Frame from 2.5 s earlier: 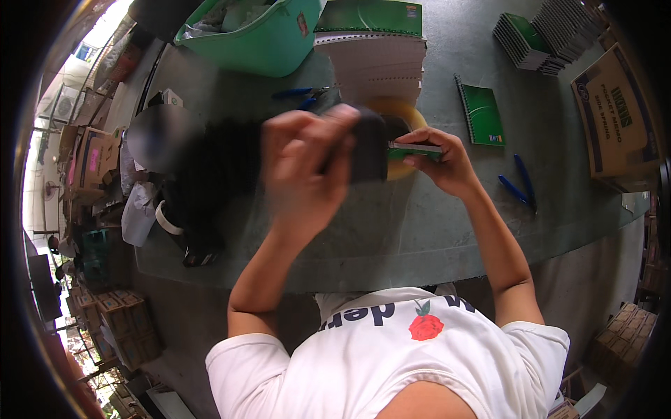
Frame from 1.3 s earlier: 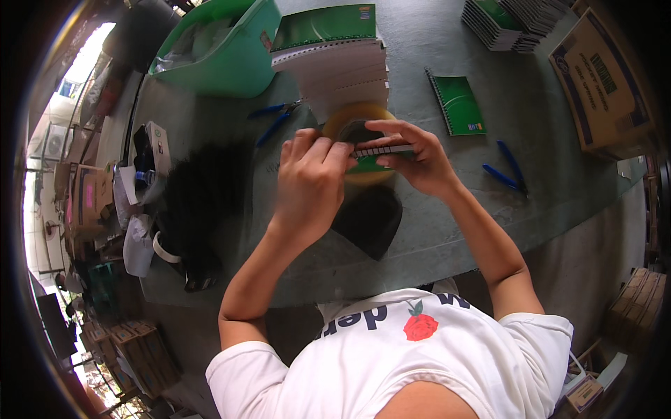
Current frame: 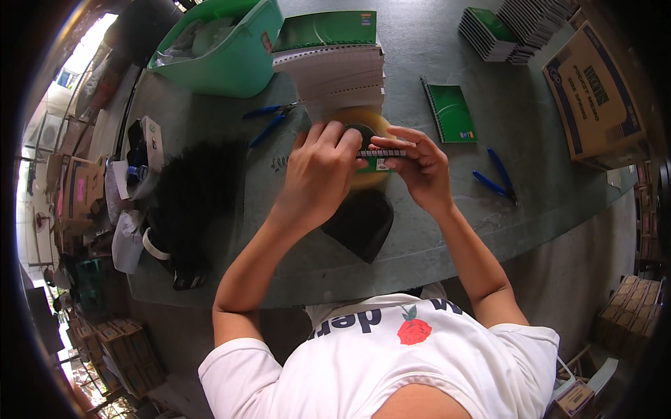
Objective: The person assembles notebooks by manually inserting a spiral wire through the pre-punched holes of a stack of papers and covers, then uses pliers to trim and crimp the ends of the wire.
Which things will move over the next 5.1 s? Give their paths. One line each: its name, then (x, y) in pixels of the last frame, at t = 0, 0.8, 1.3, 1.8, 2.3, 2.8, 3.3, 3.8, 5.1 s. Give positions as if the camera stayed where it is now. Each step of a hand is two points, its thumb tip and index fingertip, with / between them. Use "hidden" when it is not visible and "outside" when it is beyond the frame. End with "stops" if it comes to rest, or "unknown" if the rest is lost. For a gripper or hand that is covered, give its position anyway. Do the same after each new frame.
green pocket notebook: (367, 159) (344, 163) (418, 128) (437, 114) stops
green pocket notebook: (326, 31) (326, 31) (326, 31) (326, 31) (326, 31) (326, 31) (326, 31) (326, 31) (307, 39)
black spiral wire: (375, 153) (318, 155) (430, 136) (457, 114) hidden hidden hidden hidden hidden
black spiral wire: hidden hidden hidden hidden hidden (219, 167) (201, 200) (270, 160) (246, 136)
left hand: (361, 159)/(355, 143) (391, 160)/(401, 147) (404, 174)/(403, 164) (376, 174)/(375, 144) (268, 169)/(261, 160) (231, 170)/(225, 177) (200, 185)/(190, 172) (266, 127)/(261, 113) (297, 65)/(294, 56)
right hand: (386, 158)/(382, 138) (392, 163)/(386, 150) (466, 137)/(464, 123) (454, 124)/(462, 118) (440, 138)/(442, 118) (401, 59)/(393, 46) (308, 69)/(278, 60) (308, 61)/(281, 56) (319, 33)/(291, 22)

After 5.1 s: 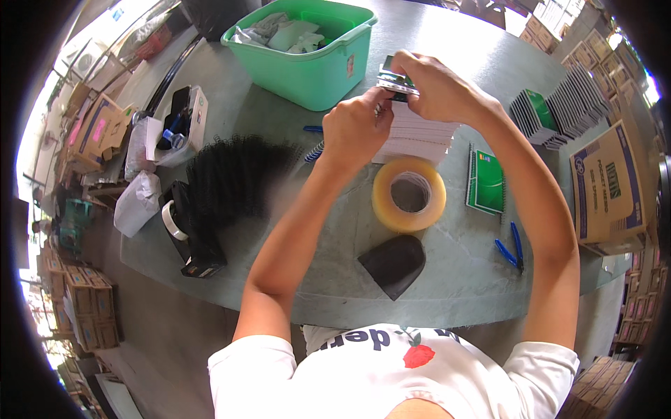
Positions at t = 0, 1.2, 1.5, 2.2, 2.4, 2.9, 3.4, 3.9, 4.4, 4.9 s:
black rubber pad: (394, 265) (394, 265) (394, 265) (394, 265) (394, 265) (394, 265) (404, 276) (382, 215) (390, 208) (391, 202)
green pocket notebook: (409, 84) (415, 200) (411, 200) (410, 199) (412, 196) (408, 200) (405, 195) (413, 197) (419, 203) (420, 201)
black spiral wire: (320, 150) (360, 191) (333, 190) (360, 190) (356, 199) (357, 195) (342, 187) (352, 183) (343, 173) (353, 180)
left hand: (392, 103)/(388, 93) (381, 202)/(372, 195) (377, 198)/(372, 191) (370, 190)/(367, 181) (372, 196)/(368, 188) (370, 197)/(364, 189) (401, 258)/(409, 237) (359, 211)/(375, 195) (373, 199)/(392, 183) (382, 206)/(400, 191)
right hand: (417, 82)/(397, 61) (421, 207)/(426, 191) (415, 208)/(416, 190) (420, 205)/(418, 185) (420, 200)/(418, 183) (419, 205)/(416, 189) (415, 201)/(411, 184) (417, 204)/(416, 187) stops

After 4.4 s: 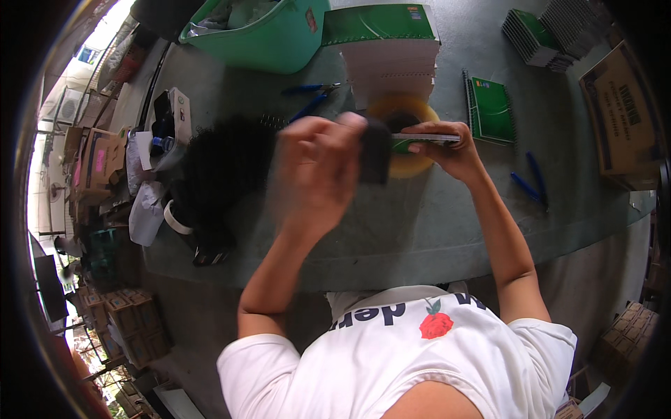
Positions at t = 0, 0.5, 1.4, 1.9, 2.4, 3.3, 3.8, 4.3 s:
black rubber pad: (367, 152) (367, 146) (407, 203) (406, 216) stops
black spiral wire: (315, 128) (329, 132) (352, 139) (378, 143) (369, 138) (391, 133) (382, 143) (406, 139)
left hand: (350, 147)/(362, 124) (364, 153)/(378, 132) (395, 168)/(415, 152) (401, 158)/(395, 134) (398, 142)/(397, 127) (403, 142)/(401, 118) (409, 146)/(404, 123) (407, 148)/(398, 132)
right hand: (411, 148)/(404, 129) (410, 148)/(401, 128) (411, 151)/(400, 133) (416, 149)/(412, 131) (420, 142)/(413, 126) (417, 146)/(418, 131) (421, 149)/(419, 134) (428, 148)/(427, 133)

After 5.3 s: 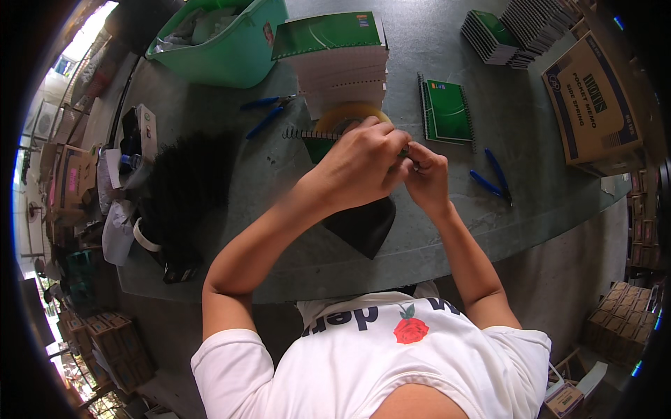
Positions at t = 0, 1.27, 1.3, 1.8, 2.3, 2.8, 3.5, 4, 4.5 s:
green pocket notebook: (341, 147) (463, 94) (450, 106) (457, 117) (370, 129) (385, 128) (393, 130) (482, 83) (459, 111)
green pocket notebook: hidden hidden hidden hidden (370, 113) (385, 103) (395, 114) hidden hidden
black spiral wire: (330, 136) (428, 104) (430, 104) (438, 100) (323, 114) (340, 104) (350, 115) (464, 73) (442, 108)
left hand: (396, 160)/(406, 142) (422, 152)/(429, 126) (426, 152)/(431, 125) (458, 129)/(451, 111) (387, 148)/(371, 114) (365, 144)/(357, 121) (369, 144)/(364, 114) (263, 143)/(256, 137) (233, 164)/(222, 165)
right hand: (395, 156)/(391, 146) (467, 123)/(466, 107) (458, 129)/(457, 113) (468, 115)/(466, 103) (380, 143)/(387, 114) (400, 139)/(400, 116) (406, 139)/(412, 117) (493, 89)/(487, 91) (487, 73)/(500, 58)

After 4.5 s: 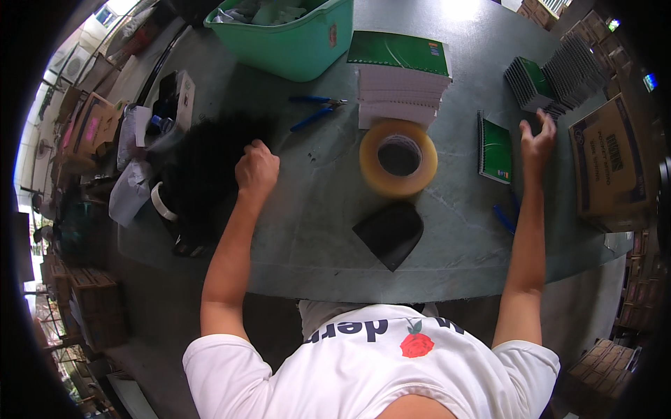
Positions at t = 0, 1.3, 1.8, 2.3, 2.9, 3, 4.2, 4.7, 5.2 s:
green pocket notebook: (398, 52) (398, 52) (398, 52) (398, 52) (393, 44) (393, 43) (387, 47) (403, 22) (406, 161)
black spiral wire: hidden (260, 146) (278, 157) (301, 84) (346, 66) (339, 69) (350, 98) (368, 23) (348, 159)
left hand: (269, 152)/(258, 150) (263, 171)/(255, 171) (266, 160)/(253, 162) (314, 78)/(311, 80) (362, 62)/(368, 54) (355, 63)/(360, 54) (371, 48)/(361, 50) (375, 28)/(370, 16) (373, 173)/(367, 156)
right hand: (522, 119)/(537, 109) (387, 49)/(356, 46) (390, 50)/(357, 55) (391, 52)/(360, 57) (383, 50)/(370, 42) (382, 51)/(360, 37) (390, 59)/(375, 42) (426, 27)/(424, 0) (419, 172)/(421, 154)

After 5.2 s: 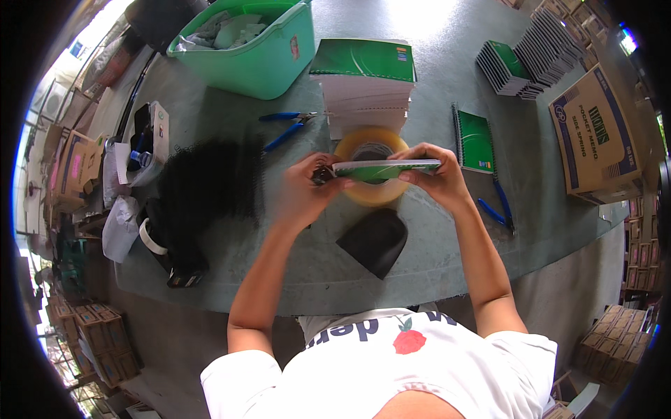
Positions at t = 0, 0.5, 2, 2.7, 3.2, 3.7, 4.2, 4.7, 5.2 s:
green pocket notebook: (382, 169) (378, 171) (378, 172) (379, 167) (381, 167) (368, 173) (370, 174) stops
black spiral wire: (323, 174) (327, 183) (307, 174) (302, 170) (300, 171) (292, 174) (286, 175) (303, 173) (310, 172)
left hand: (350, 184)/(342, 168) (351, 181)/(345, 172) (333, 177)/(323, 164) (337, 172)/(332, 156) (331, 170)/(327, 156) (330, 169)/(324, 153) (360, 202)/(350, 195) (330, 178)/(323, 165) (341, 173)/(331, 157)
right hand: (397, 178)/(396, 158) (387, 177)/(383, 161) (390, 177)/(384, 160) (390, 174)/(384, 156) (397, 172)/(389, 150) (362, 174)/(360, 162) (348, 170)/(355, 163) (356, 173)/(364, 165) (358, 172)/(358, 158)

